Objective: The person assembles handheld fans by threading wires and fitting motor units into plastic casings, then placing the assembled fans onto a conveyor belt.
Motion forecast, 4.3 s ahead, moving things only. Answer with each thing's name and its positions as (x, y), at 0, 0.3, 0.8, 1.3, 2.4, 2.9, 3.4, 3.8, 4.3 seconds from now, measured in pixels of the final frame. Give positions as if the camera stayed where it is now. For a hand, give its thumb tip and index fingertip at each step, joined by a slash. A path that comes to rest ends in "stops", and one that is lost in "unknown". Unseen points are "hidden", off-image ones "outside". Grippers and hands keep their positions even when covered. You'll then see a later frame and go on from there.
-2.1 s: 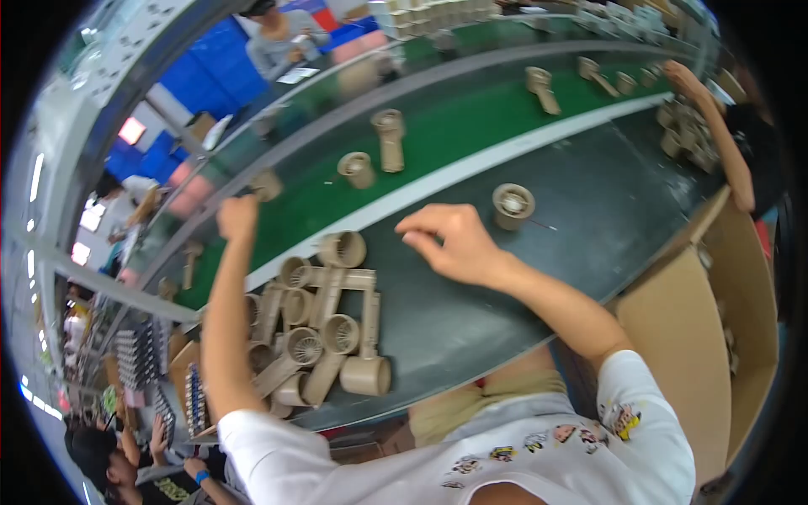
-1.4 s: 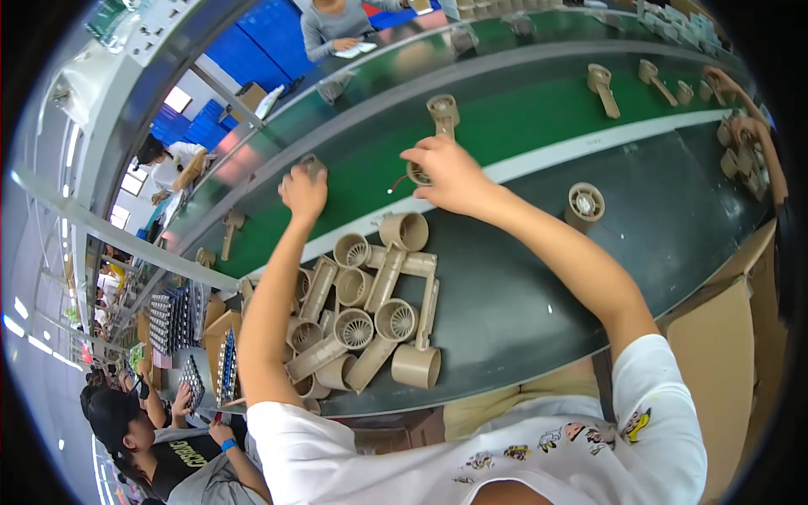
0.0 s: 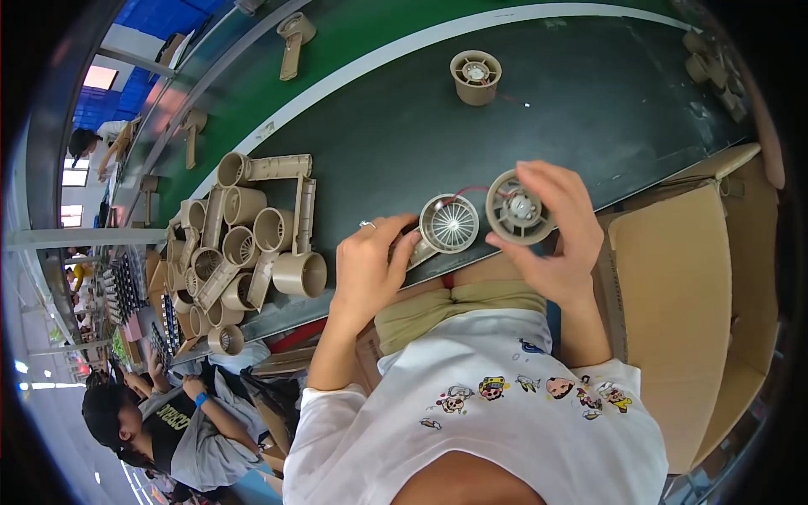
round motor unit with wires: (520, 207) (485, 254) (481, 269) (497, 293) (486, 224) (476, 232) (442, 212) (455, 205) (470, 226)
left hand: (414, 236)/(411, 223) (421, 260)/(418, 234) (415, 275)/(432, 287) (423, 288)/(444, 304) (443, 252)/(429, 232) (431, 250)/(424, 245) (429, 245)/(421, 240) (426, 239)/(418, 237) (419, 252)/(412, 248)
right hand: (498, 229)/(522, 170) (476, 265)/(477, 223) (472, 301)/(461, 259) (476, 325)/(475, 296) (483, 249)/(464, 224) (474, 273)/(471, 243) (442, 258)/(449, 225) (452, 250)/(463, 216) (468, 272)/(470, 241)

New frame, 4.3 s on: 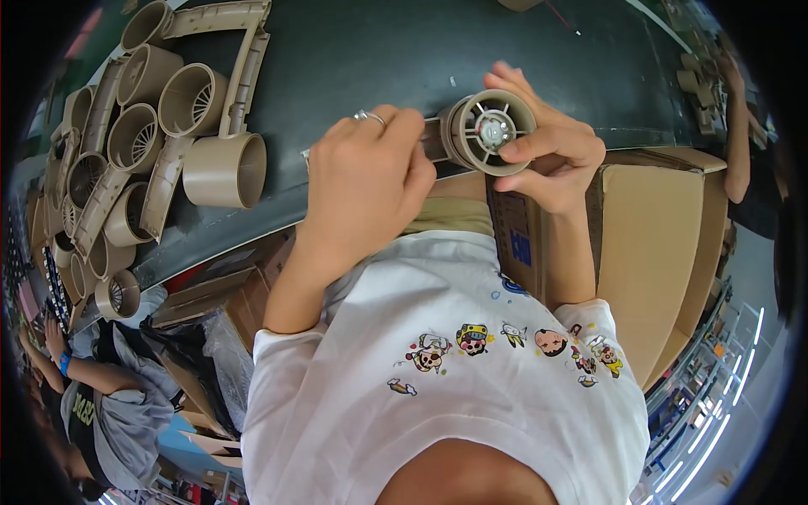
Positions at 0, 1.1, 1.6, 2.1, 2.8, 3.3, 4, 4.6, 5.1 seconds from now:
beige fan casing with handle: (444, 136) (428, 153) (398, 151) (432, 151) (441, 152) (447, 137) (450, 137) outside hidden
round motor unit with wires: (490, 131) (463, 146) (396, 137) (450, 146) (460, 141) (473, 112) (471, 109) outside outside
left hand: (415, 150)/(410, 144) (368, 187)/(374, 174) (372, 176)/(362, 172) (382, 184)/(389, 170) (397, 189)/(390, 179) (420, 191)/(388, 159) (420, 185)/(377, 163) (193, 70)/(155, 49) outside
right hand: (486, 186)/(501, 148) (477, 178)/(483, 169) (423, 154)/(448, 162) (460, 136)/(491, 166) (469, 135)/(489, 152) (484, 93)/(493, 113) (476, 103)/(459, 63) (442, 142)/(443, 110) (451, 138)/(459, 115)

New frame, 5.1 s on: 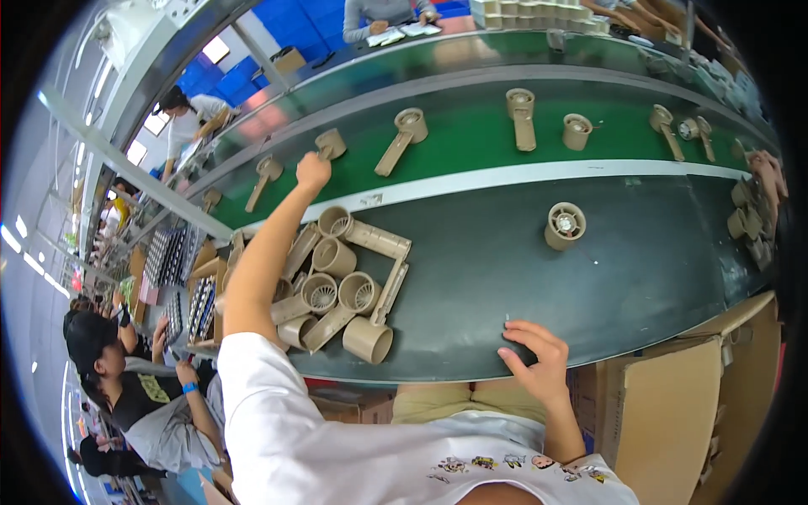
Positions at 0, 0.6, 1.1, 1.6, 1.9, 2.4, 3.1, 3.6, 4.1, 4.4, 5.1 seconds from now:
beige fan casing with handle: (327, 148) (286, 171) stops
round motor unit with wires: (331, 143) (308, 144) stops
beige fan casing with handle: (356, 232) (356, 232) (358, 228) (394, 258) (437, 311) (488, 304) (492, 312) (497, 321) (486, 314) stops
round motor unit with wires: (564, 225) (564, 225) (564, 225) (564, 225) (564, 225) (581, 233) (568, 272) (609, 320) (519, 363) (513, 356) (509, 356)
left hand: (322, 162)/(314, 164) (346, 199)/(365, 179) (374, 239)/(400, 230) (318, 240)/(314, 217) (371, 320)/(376, 308) (473, 356)/(484, 340) (471, 346)/(469, 331) (488, 359)/(486, 340) (491, 377)/(492, 366) (467, 359)/(469, 374) (454, 363)/(457, 390)
right hand: (502, 351)/(509, 335) (502, 351)/(509, 337) (551, 339)/(556, 328) (594, 283)/(606, 251) (569, 258)/(570, 193) (566, 230)/(575, 206) (565, 268)/(556, 237) (595, 325)/(615, 279) (495, 372)/(515, 333) (492, 373)/(509, 327) (488, 386)/(496, 356)

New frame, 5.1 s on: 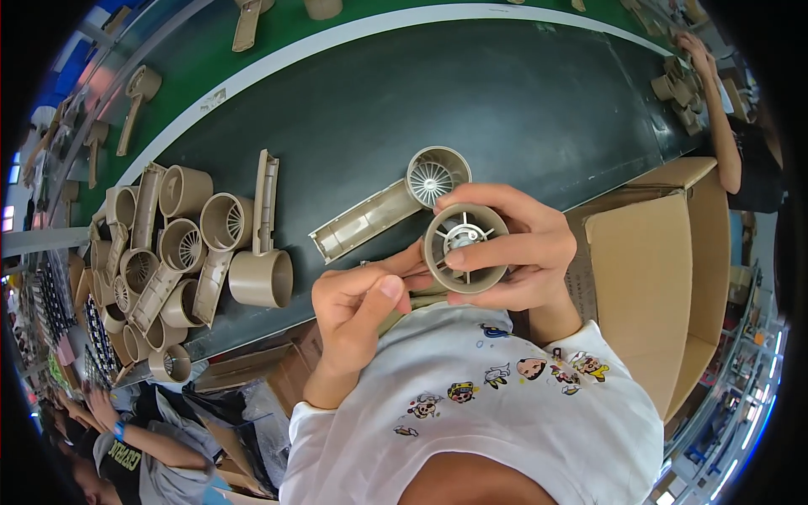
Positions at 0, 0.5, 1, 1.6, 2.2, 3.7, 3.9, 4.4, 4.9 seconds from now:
beige fan casing with handle: (407, 196) (407, 196) (407, 196) (412, 191) (410, 209) (406, 223) (350, 185) outside (218, 12)
round motor unit with wires: (465, 247) (475, 266) (492, 225) (471, 175) (460, 187) (444, 205) (387, 157) outside (204, 6)
round motor unit with wires: (323, 8) (323, 8) (323, 8) (323, 8) (323, 8) (323, 8) (323, 8) (323, 8) (170, 64)
left hand: (390, 277)/(405, 309) (390, 292)/(401, 324) (414, 251)/(400, 250) (408, 217)/(400, 190) (414, 219)/(410, 216) (372, 242)/(363, 244) (298, 209)/(291, 214) outside/(230, 8) (208, 71)/(197, 54)
right hand: (446, 293)/(452, 254) (441, 292)/(452, 267) (473, 238)/(480, 223) (466, 197)/(465, 175) (473, 231)/(469, 198) (467, 237)/(464, 209) (495, 224)/(472, 182) (444, 230)/(439, 198) (445, 231)/(441, 204)

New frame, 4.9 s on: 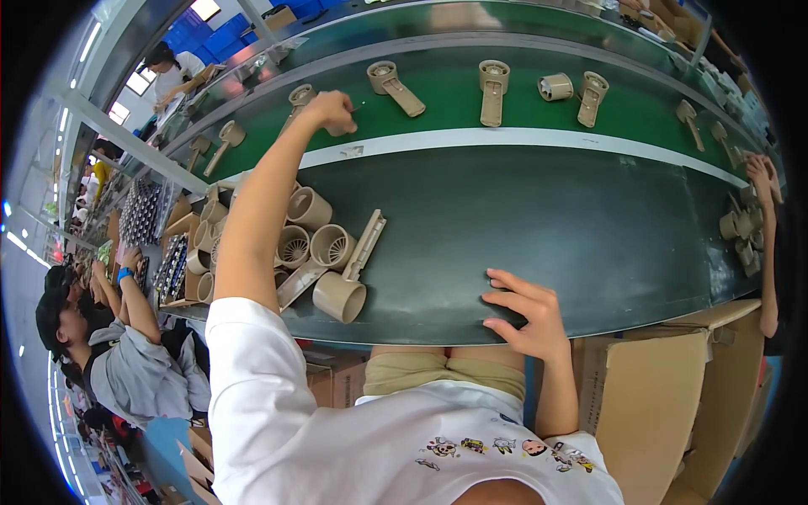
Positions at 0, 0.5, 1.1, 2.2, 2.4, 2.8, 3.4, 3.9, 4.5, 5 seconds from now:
round motor unit with wires: (336, 121) (472, 299) (519, 292) (538, 299) (543, 301) (548, 323) (526, 333) (532, 326) (552, 310) (538, 308)
beige fan casing with handle: (347, 280) (347, 280) (352, 284) (420, 325) (459, 333) (473, 300) stops
left hand: (356, 123)/(350, 103) (444, 304)/(484, 272) (353, 267)/(372, 269) (389, 289)/(407, 269) (439, 329)/(435, 294) (473, 335)/(456, 277) (460, 315)/(460, 352) (454, 324)/(459, 357) (474, 316)/(456, 312) (472, 323)/(463, 303)
right hand: (486, 322)/(490, 299) (455, 324)/(483, 244) (496, 317)/(532, 252) (510, 320)/(555, 263) (517, 319)/(563, 270) (506, 319)/(566, 283) (483, 339)/(519, 304) (485, 341)/(501, 317) (519, 313)/(520, 299) (510, 317)/(506, 300)

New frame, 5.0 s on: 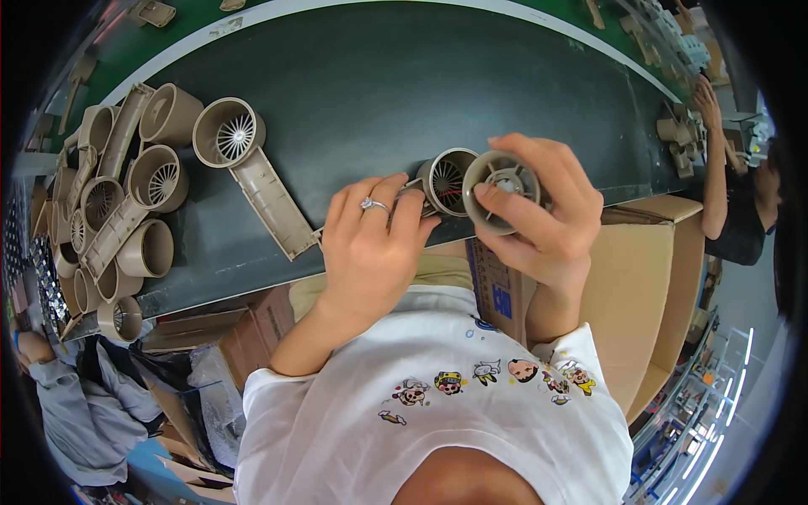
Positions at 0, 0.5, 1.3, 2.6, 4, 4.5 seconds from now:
round motor unit with wires: (501, 192) (482, 193) (470, 173) (473, 187) outside outside
beige fan casing with handle: (432, 189) (420, 195) (434, 201) (432, 193) outside outside
left hand: (425, 221)/(414, 196) (404, 215)/(400, 209) (420, 205)/(416, 201) (399, 213)/(407, 200) outside outside
right hand: (487, 209)/(491, 189) (489, 219)/(483, 199) (475, 228)/(492, 199) (476, 234)/(484, 211) (472, 185)/(478, 159) (469, 189)/(472, 175)

